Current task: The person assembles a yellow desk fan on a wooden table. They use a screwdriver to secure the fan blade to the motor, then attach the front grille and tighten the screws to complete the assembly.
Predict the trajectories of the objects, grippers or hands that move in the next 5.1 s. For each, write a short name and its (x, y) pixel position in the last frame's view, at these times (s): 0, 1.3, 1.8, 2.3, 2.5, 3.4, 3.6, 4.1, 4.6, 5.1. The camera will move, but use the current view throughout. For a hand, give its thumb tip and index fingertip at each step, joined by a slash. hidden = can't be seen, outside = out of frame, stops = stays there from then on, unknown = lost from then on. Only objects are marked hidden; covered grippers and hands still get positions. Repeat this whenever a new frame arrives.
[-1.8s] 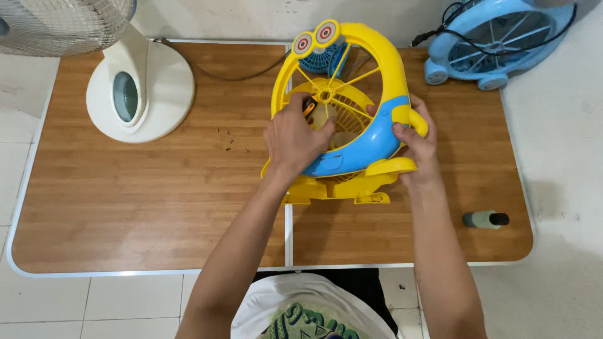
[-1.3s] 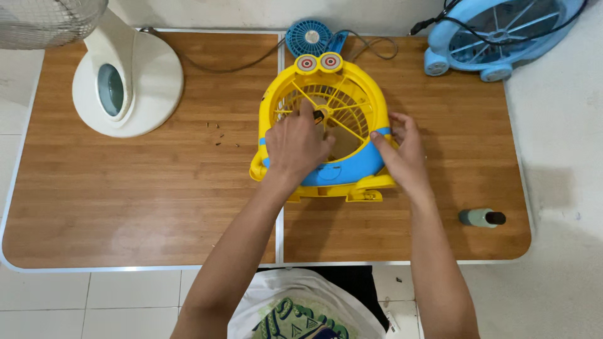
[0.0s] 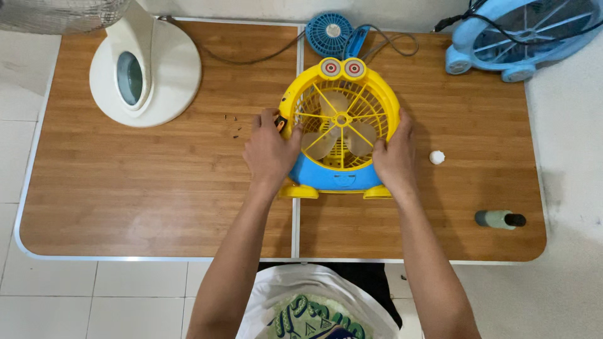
yellow and blue front fan grille: (341, 126) (340, 120) (340, 119) (339, 122) (338, 121) (340, 116) (339, 113) (342, 118) (341, 122) (350, 123)
black and orange screwdriver: (280, 123) (282, 117) (280, 115) (277, 117) (276, 119) (273, 124) (271, 112) (283, 88) (282, 93) (284, 106)
left hand: (299, 126)/(275, 112) (295, 119)/(279, 114) (296, 119)/(274, 117) (295, 120)/(274, 113) (295, 122)/(272, 116) (298, 120)/(275, 113) (296, 110)/(272, 106) (301, 83)/(290, 74) (299, 90)/(286, 82) (306, 110)/(288, 104)
right hand: (382, 139)/(403, 107) (384, 131)/(397, 101) (383, 128)/(395, 105) (385, 122)/(397, 105) (385, 126)/(394, 115) (387, 121)/(395, 114) (389, 100)/(400, 95) (380, 83)/(379, 64) (384, 91)/(386, 85) (400, 119)/(395, 113)

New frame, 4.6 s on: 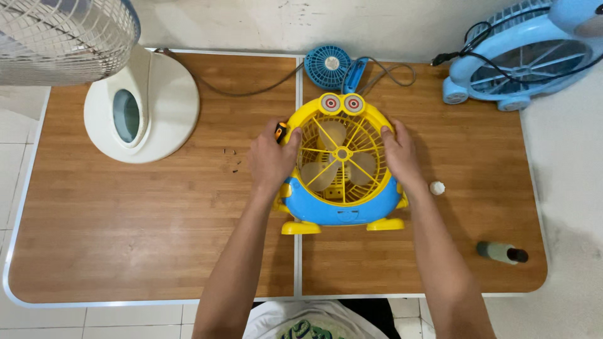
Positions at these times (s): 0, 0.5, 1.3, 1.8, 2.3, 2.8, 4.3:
yellow and blue front fan grille: (342, 159) (351, 164) (396, 139) (384, 132) (387, 136) (389, 154) (348, 197)
yellow fan body with rear cage and blades: (341, 163) (352, 174) (411, 123) (393, 103) (393, 105) (392, 121) (354, 140)
black and orange screwdriver: (281, 133) (283, 149) (312, 131) (301, 126) (307, 135) (307, 139) (297, 158)
left hand: (298, 131)/(285, 121) (305, 154)/(287, 146) (330, 150)/(315, 115) (322, 143)/(309, 113) (328, 139)/(322, 112) (330, 129)/(318, 131) (306, 159)/(303, 147)
right hand: (385, 127)/(388, 119) (403, 156)/(397, 148) (446, 161)/(464, 132) (438, 153)/(452, 126) (432, 158)/(446, 133) (463, 147)/(444, 141) (387, 163)/(400, 146)

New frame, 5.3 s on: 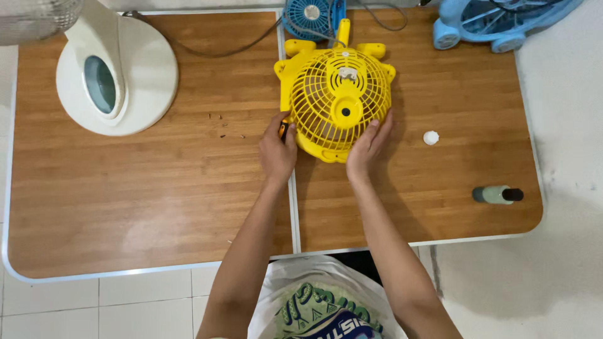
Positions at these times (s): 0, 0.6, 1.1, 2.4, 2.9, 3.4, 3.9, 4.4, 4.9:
black and orange screwdriver: (283, 130) (251, 152) (234, 147) (232, 150) (242, 158) (287, 130) (319, 131) (325, 139) (324, 140)
small dark screw: (244, 137) (244, 137) (247, 135) (260, 140) (271, 148) (333, 147) (342, 149) (339, 152) (338, 153)
left hand: (292, 125)/(285, 111) (248, 160)/(246, 146) (233, 157)/(229, 141) (234, 156)/(227, 144) (248, 156)/(235, 146) (294, 136)/(291, 119) (327, 138)/(323, 119) (333, 147)/(328, 130) (334, 148)/(330, 130)
right hand: (376, 121)/(391, 108) (272, 157)/(270, 148) (249, 136)/(252, 133) (266, 140)/(267, 139) (277, 151)/(275, 146) (338, 149)/(339, 145) (345, 154)/(346, 148) (342, 158)/(343, 152) (345, 158)/(341, 152)

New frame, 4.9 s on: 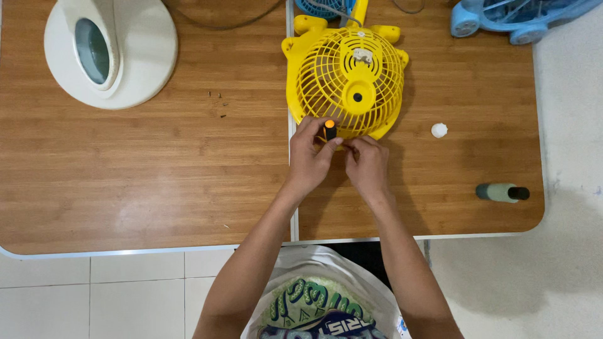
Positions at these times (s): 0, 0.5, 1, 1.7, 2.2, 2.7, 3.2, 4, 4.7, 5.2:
black and orange screwdriver: (330, 131) (327, 134) (325, 132) (325, 133) (336, 134) (337, 132) (342, 130) (356, 126) (351, 131) (351, 131)
left hand: (340, 140)/(336, 120) (340, 140)/(336, 122) (337, 139)/(335, 121) (336, 138)/(333, 123) (344, 140)/(346, 121) (345, 141)/(347, 122) (344, 139)/(348, 112) (356, 137)/(350, 118) (359, 143)/(351, 117) (356, 138)/(348, 124)
right hand: (349, 149)/(345, 142) (349, 146)/(346, 141) (348, 149)/(345, 140) (349, 151)/(347, 143) (349, 152)/(346, 142) (349, 152)/(345, 142) (356, 146)/(354, 137) (345, 127)/(363, 126) (353, 138)/(350, 124) (352, 135)/(350, 121)

